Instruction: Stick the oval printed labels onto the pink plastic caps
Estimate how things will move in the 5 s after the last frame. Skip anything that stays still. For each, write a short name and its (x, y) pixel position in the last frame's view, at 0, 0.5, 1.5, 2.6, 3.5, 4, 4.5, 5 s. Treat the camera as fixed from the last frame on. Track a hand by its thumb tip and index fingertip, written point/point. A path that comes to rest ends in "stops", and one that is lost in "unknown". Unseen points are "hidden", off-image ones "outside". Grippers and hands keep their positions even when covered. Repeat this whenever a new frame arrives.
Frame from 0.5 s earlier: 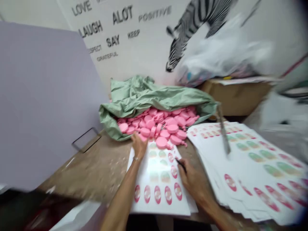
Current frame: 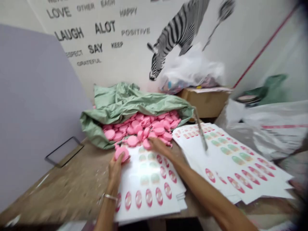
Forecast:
green fabric sack: (132, 106) (132, 106) (132, 106) (132, 106) (130, 104) (140, 107) stops
black craft knife: (165, 161) (161, 156) (153, 195) hidden hidden hidden hidden (167, 162)
partly used sticker sheet: (147, 180) (147, 180) (150, 170) hidden (236, 188) (222, 173) (208, 156) (208, 156)
pink plastic cap: (122, 154) (123, 174) (106, 188) (105, 179) (106, 176) (106, 176) (102, 174) (113, 177)
left hand: (124, 155)/(122, 155) (128, 171)/(127, 169) (108, 180)/(111, 180) (107, 173)/(103, 177) (193, 132)/(192, 133) (219, 153)/(209, 150) (103, 172)/(97, 176) (118, 173)/(114, 171)
right hand: (150, 140)/(150, 141) (163, 161)/(159, 158) (153, 210)/(151, 187) unknown

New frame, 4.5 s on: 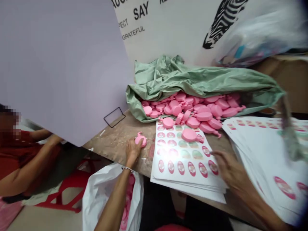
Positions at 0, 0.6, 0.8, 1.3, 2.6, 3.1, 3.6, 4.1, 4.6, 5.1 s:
black craft knife: hidden (209, 151) (213, 160) (184, 149) (191, 150) (182, 152) (182, 154) stops
pink plastic cap: (141, 141) (148, 145) (152, 149) (163, 155) hidden hidden (167, 156) stops
left hand: (141, 139)/(136, 140) (154, 144)/(149, 141) (155, 146)/(152, 143) (166, 150)/(164, 148) unknown

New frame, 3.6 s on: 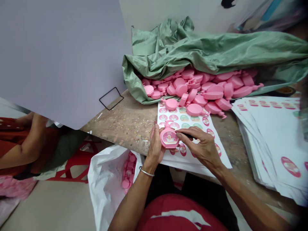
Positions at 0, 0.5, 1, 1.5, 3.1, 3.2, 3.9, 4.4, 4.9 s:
black craft knife: (188, 135) (188, 136) (188, 136) (188, 137) (206, 116) (204, 124) (173, 133) (175, 133) (181, 131)
pink plastic cap: (169, 138) (169, 138) (170, 138) (170, 138) (140, 117) (135, 118) stops
pink plastic cap: (194, 110) (194, 110) (194, 110) (194, 110) (193, 112) (189, 123) (155, 143) stops
left hand: (157, 123)/(173, 129) (157, 122)/(172, 128) (157, 122)/(170, 126) (156, 122)/(172, 128) (154, 122)/(148, 112) (167, 133)/(166, 120) (157, 136)/(158, 135) (159, 138)/(158, 136) (150, 133)/(157, 131)
right hand: (178, 135)/(176, 132) (178, 135)/(175, 133) (178, 135)/(176, 133) (178, 135)/(176, 133) (201, 119)/(203, 119) (199, 129)/(200, 129) (172, 132)/(173, 133) (168, 132)/(173, 133) (170, 131)/(170, 130)

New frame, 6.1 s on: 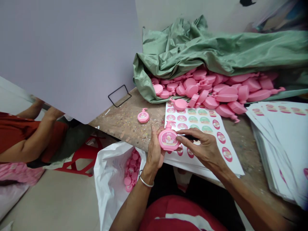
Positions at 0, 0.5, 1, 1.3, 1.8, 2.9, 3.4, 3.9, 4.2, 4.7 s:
black craft knife: (189, 137) (190, 137) (192, 130) (190, 112) (179, 126) (194, 125) (196, 123) (203, 128) stops
pink plastic cap: (168, 139) (169, 138) (169, 137) (157, 136) (151, 126) stops
pink plastic cap: (180, 104) (180, 104) (180, 104) (180, 104) (170, 120) (173, 131) (174, 131) (177, 130) stops
left hand: (153, 127)/(169, 127) (154, 126)/(170, 126) (177, 137)/(172, 129) (164, 130)/(162, 130) (173, 117)/(168, 112) (180, 125)/(175, 124) (180, 125)/(175, 124) (167, 119)/(180, 121) stops
right hand: (177, 137)/(176, 134) (178, 138)/(177, 133) (178, 134)/(186, 121) (178, 118)/(185, 107) (171, 124)/(177, 117) (194, 124)/(193, 126) (188, 121)/(193, 123) (188, 127)/(185, 125) stops

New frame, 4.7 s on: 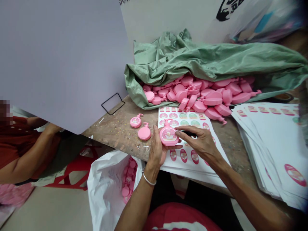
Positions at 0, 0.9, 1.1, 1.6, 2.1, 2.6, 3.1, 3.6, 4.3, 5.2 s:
black craft knife: (189, 133) (200, 121) (202, 119) (196, 131) (186, 126) (174, 130) (180, 131) (189, 134) stops
pink plastic cap: (169, 135) (143, 124) (150, 119) stops
pink plastic cap: (200, 106) (199, 110) (199, 110) (175, 138) (166, 142) (161, 141) (166, 144) (167, 141) (169, 139) (170, 138)
left hand: (156, 125)/(170, 127) (149, 120)/(146, 116) (170, 122)/(176, 127) (183, 139)/(181, 132) (172, 137)/(172, 137) (165, 134)/(161, 133) (172, 141)/(169, 139) (160, 128)/(167, 129) (155, 126)/(169, 127) (171, 130)/(174, 130)
right hand: (176, 132)/(175, 129) (196, 106)/(202, 106) (198, 119)/(203, 112) (184, 129)/(185, 124) (185, 123)/(180, 124) (173, 129)/(173, 130) (164, 124)/(173, 127) (177, 135)/(175, 131) stops

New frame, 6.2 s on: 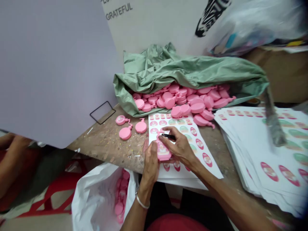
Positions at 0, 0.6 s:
black craft knife: (168, 136) (180, 109)
pink plastic cap: (162, 150) (131, 137)
left hand: (158, 139)/(163, 137) (153, 132)/(152, 131)
right hand: (160, 137)/(162, 129) (172, 115)/(180, 110)

